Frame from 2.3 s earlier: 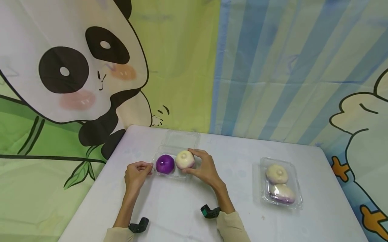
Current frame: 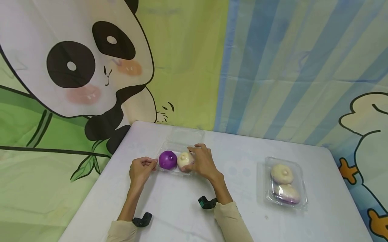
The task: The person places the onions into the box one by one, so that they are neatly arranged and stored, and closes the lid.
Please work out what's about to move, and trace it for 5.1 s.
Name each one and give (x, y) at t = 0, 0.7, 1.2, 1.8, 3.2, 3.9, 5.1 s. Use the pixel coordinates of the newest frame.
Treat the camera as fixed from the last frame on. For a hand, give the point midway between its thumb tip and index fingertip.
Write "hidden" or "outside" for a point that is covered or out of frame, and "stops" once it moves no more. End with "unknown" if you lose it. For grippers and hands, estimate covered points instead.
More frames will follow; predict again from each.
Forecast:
right hand: (183, 159) (196, 143) (202, 144) (201, 142) (203, 143) (198, 150) (201, 152)

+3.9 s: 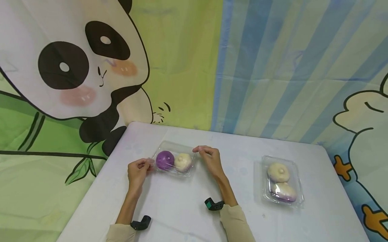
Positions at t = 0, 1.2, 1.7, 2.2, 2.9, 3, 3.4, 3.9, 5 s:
white onion with purple tinge: (183, 162) (183, 162) (183, 162) (183, 162) (183, 161) (183, 161) (183, 161) (184, 160) (181, 151)
purple onion: (165, 160) (165, 160) (165, 160) (165, 160) (165, 160) (165, 160) (166, 160) (165, 160) (173, 165)
left hand: (148, 161) (149, 163) (149, 163) (149, 163) (150, 164) (150, 165) (151, 166) (151, 166) (171, 179)
right hand: (195, 150) (198, 152) (193, 174) (187, 179) (187, 178) (187, 178) (187, 178) (188, 175) (211, 154)

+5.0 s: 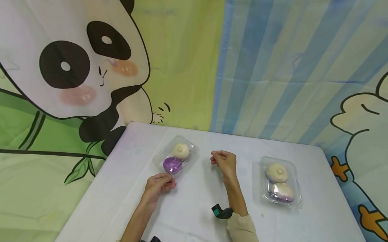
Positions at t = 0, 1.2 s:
left hand: (170, 179) (182, 181)

